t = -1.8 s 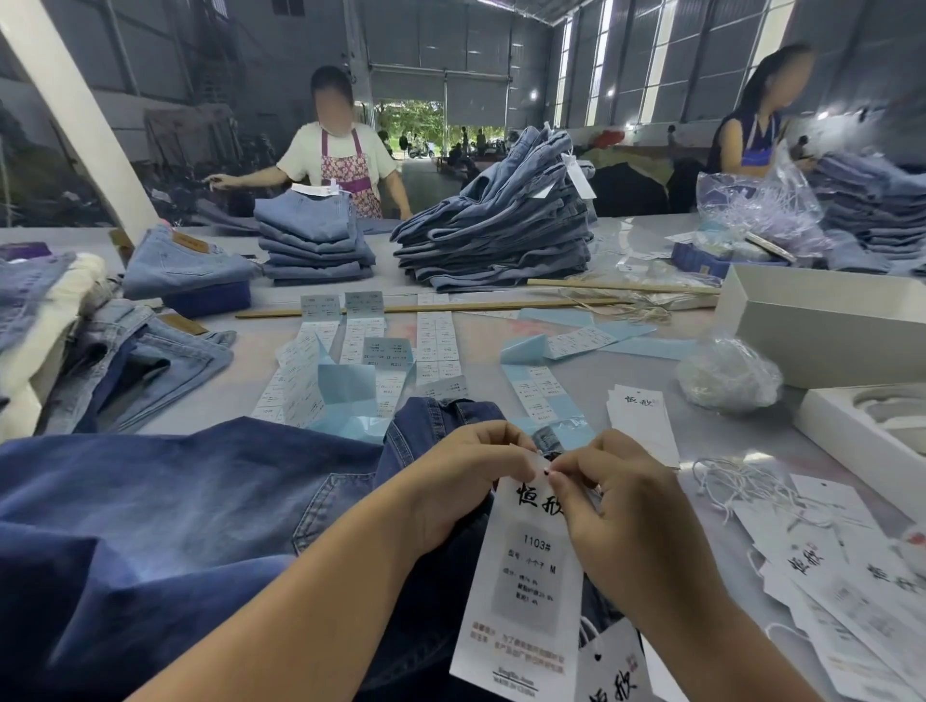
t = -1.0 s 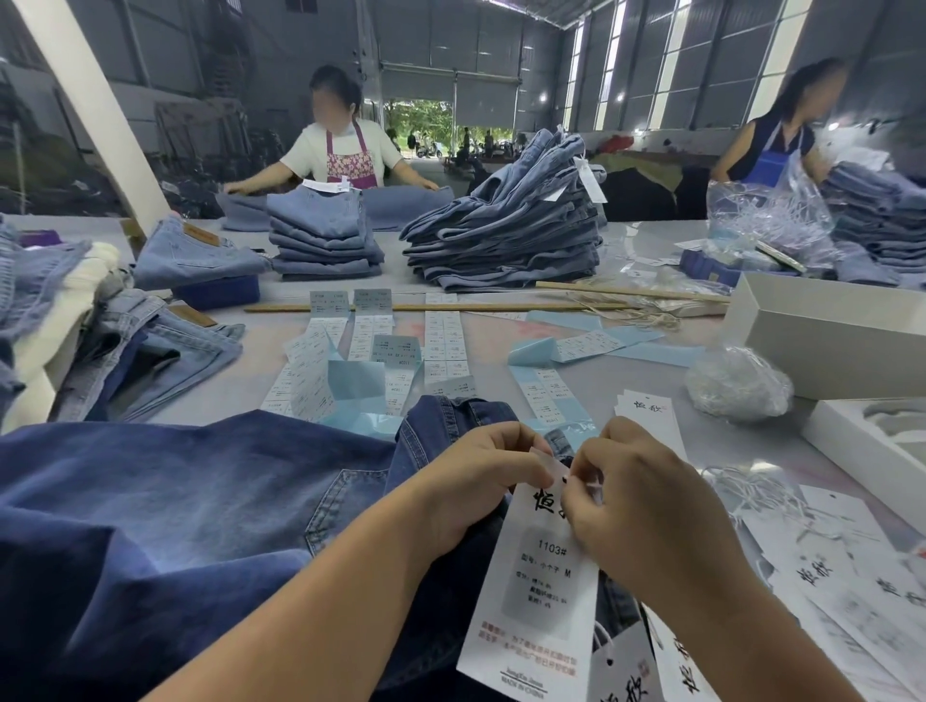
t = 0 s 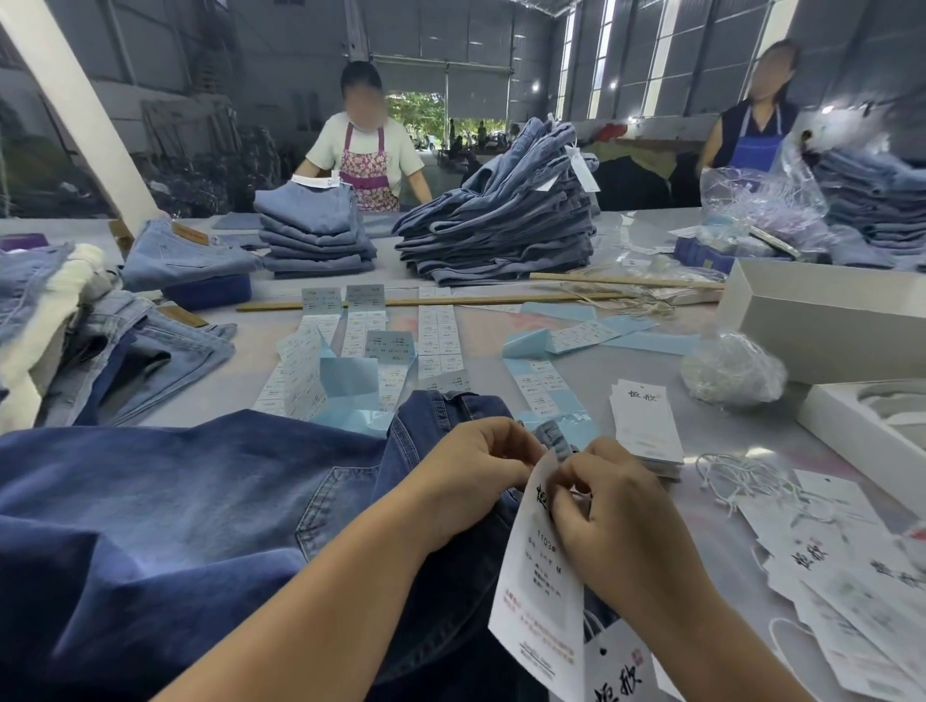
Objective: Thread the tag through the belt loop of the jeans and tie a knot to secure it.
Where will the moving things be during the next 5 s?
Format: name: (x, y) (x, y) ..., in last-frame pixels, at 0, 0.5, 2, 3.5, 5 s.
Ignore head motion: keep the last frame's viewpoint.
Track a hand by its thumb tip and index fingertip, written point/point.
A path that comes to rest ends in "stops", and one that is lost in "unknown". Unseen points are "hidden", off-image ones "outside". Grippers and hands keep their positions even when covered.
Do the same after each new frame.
white hang tag with string: (544, 576) (552, 586) (580, 578) (498, 526) (508, 551)
left hand: (538, 478)/(547, 465) (547, 479)/(565, 486) (567, 469)/(564, 478) (584, 444)/(578, 460) (538, 494)/(570, 483)
right hand: (555, 482)/(552, 496) (568, 499)/(555, 507) (565, 472)/(569, 462) (583, 472)/(586, 481) (572, 477)/(581, 499)

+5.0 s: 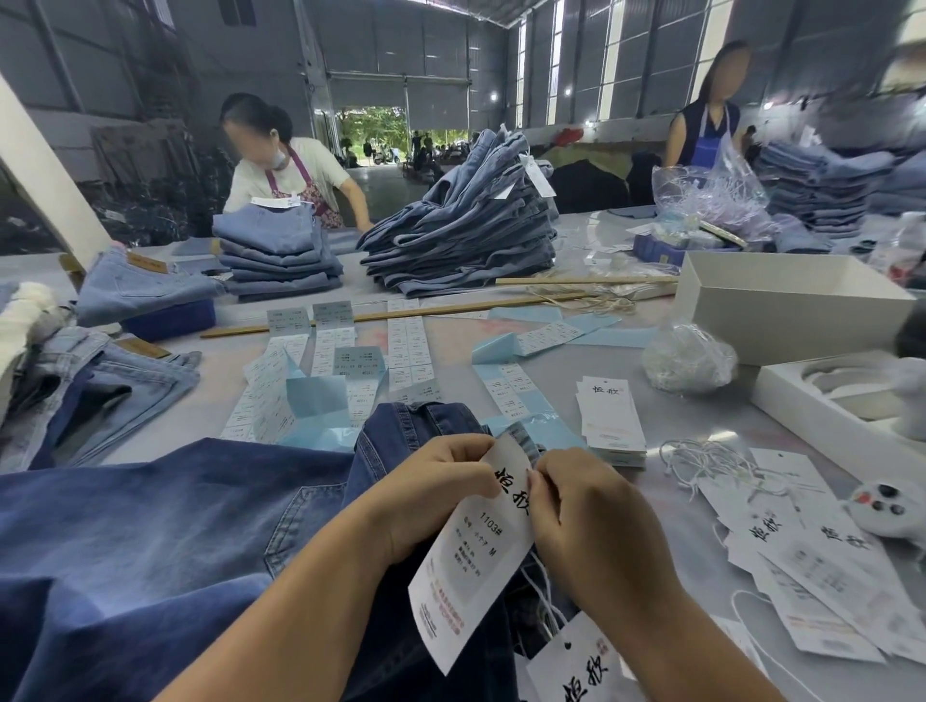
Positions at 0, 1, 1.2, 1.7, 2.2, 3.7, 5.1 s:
white hang tag with string: (473, 553) (495, 562) (492, 562) (524, 581) (569, 604) (594, 615) (598, 593)
left hand: (498, 494)/(529, 480) (500, 492)/(544, 478) (501, 468)/(537, 468) (529, 471)/(530, 480) (534, 473)/(529, 483) (519, 476)/(533, 467) (465, 424)/(473, 432)
right hand: (530, 474)/(541, 495) (534, 469)/(549, 498) (532, 463)/(545, 491) (528, 476)/(535, 498) (529, 470)/(528, 485) (529, 486)/(523, 496) (556, 465)/(548, 443)

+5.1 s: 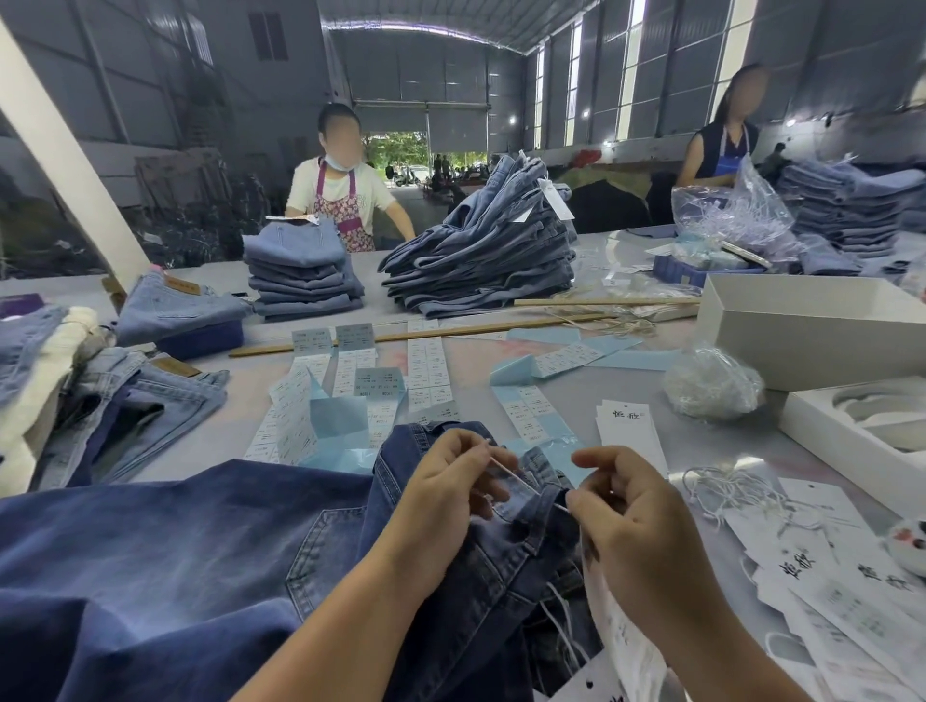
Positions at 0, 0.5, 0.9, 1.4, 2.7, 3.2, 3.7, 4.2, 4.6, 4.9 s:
white hang tag with string: (619, 630) (606, 606) (605, 609) (601, 599) (599, 601) (599, 599) (598, 602) (601, 601) (602, 603) (604, 609)
left hand: (484, 451)/(492, 459) (550, 486)/(556, 494) (556, 494)/(573, 495) (530, 473)/(530, 490) (525, 481)/(529, 494) (550, 479)/(549, 497) (556, 494)/(551, 512) (563, 490)/(557, 508) stops
right hand: (576, 494)/(567, 472) (567, 503)/(554, 466) (563, 504)/(554, 432) (573, 509)/(567, 482) (563, 498)/(556, 483) (575, 494)/(555, 474) (569, 500)/(561, 483) (568, 497)/(559, 486) (560, 494)/(558, 488) (564, 501)/(562, 493)

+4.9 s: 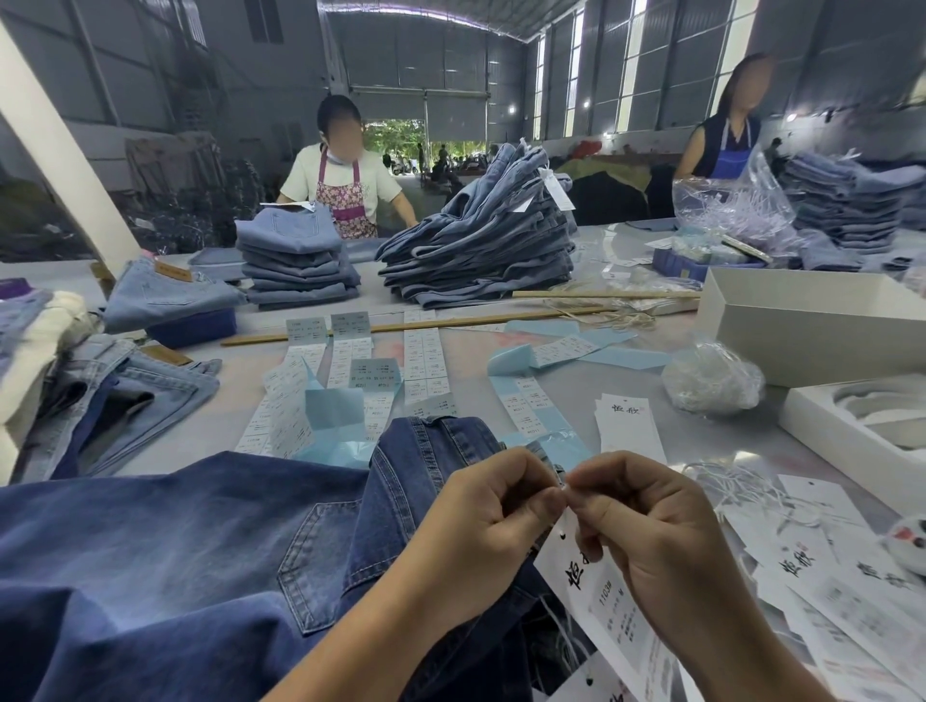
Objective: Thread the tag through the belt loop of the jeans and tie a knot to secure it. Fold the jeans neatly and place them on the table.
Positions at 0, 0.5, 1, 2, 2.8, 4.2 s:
dark blue jeans: (256, 579) (256, 579) (256, 579) (182, 571) (198, 561) outside
faded gray-blue jeans: (14, 318) (14, 318) (14, 318) (14, 318) (14, 318) outside
left hand: (568, 493)/(564, 508) (567, 498)/(564, 508) (496, 459)/(491, 437) (415, 537)/(387, 486) (215, 581)/(144, 553) outside
right hand: (566, 499)/(565, 490) (565, 502)/(565, 495) (585, 477)/(584, 473) (374, 527)/(418, 460) (209, 613)/(249, 518) outside

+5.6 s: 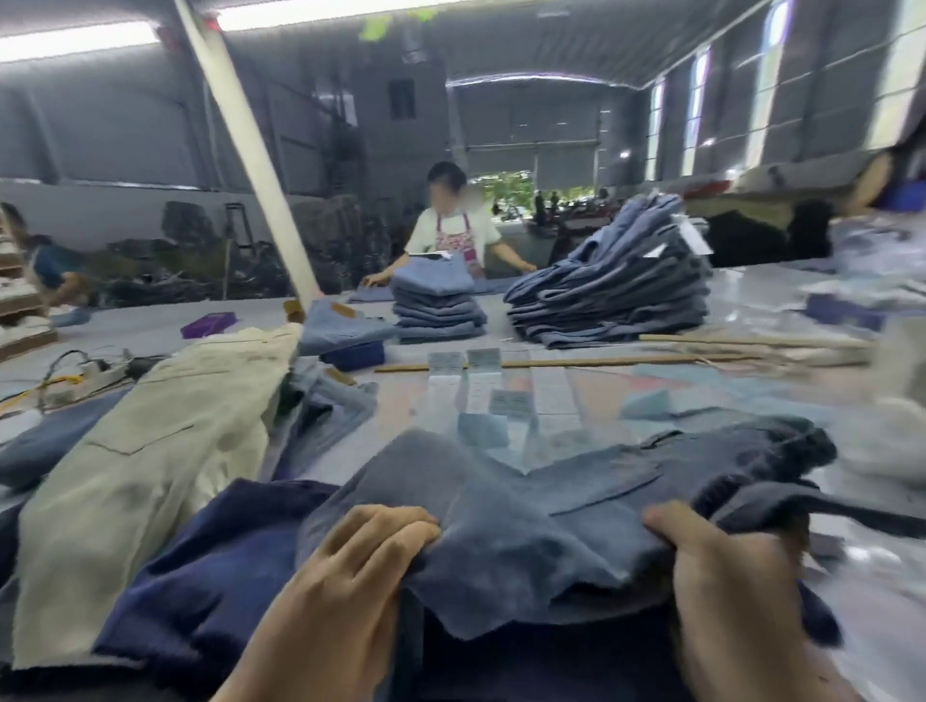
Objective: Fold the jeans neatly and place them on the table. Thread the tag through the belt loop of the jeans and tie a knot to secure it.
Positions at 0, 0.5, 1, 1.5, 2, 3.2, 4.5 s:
faded gray-blue jeans: (543, 521) (531, 569) (499, 568) (502, 552) (508, 535) (552, 544) (544, 571)
right hand: (642, 494)/(706, 472) (597, 568)/(613, 478) (517, 622)/(539, 534) (581, 577)/(600, 503) (747, 530)/(767, 497) (807, 588)/(872, 620) (763, 548)/(784, 574)

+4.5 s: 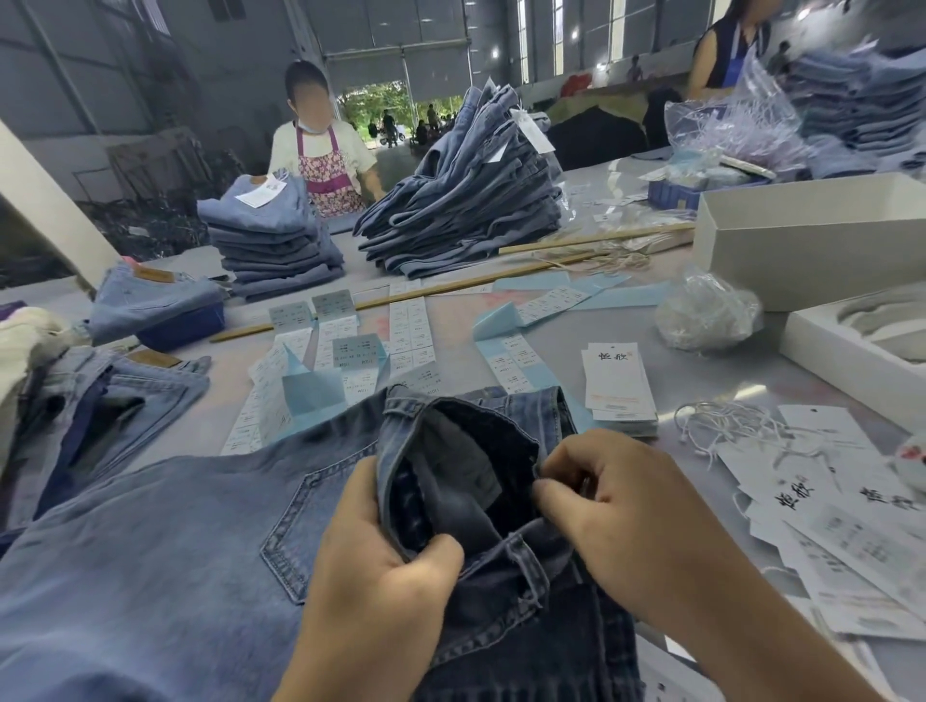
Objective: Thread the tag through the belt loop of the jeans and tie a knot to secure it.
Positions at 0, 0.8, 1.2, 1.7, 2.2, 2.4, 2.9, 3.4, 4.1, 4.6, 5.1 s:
faded gray-blue jeans: (268, 579) (203, 601) (196, 597) (231, 578) (285, 543) (296, 540) (341, 496) (499, 427) stops
left hand: (451, 546)/(455, 473) (481, 542)/(418, 443) (399, 476)/(401, 461) (410, 475)/(412, 456) (508, 493)/(473, 432) (484, 454)/(473, 436) (546, 411)/(515, 420) (519, 379)/(507, 371) (518, 381)/(512, 384) (512, 379)/(516, 377) (501, 362)/(510, 349)
right hand: (527, 474)/(542, 499) (514, 451)/(505, 460) (471, 481)/(452, 486) (520, 503)/(505, 447) (511, 489)/(499, 421) (559, 463)/(541, 413) (585, 399)/(557, 386) (532, 412)/(531, 402) (525, 412)/(525, 404) (530, 414)/(531, 414) (537, 367)/(541, 352)

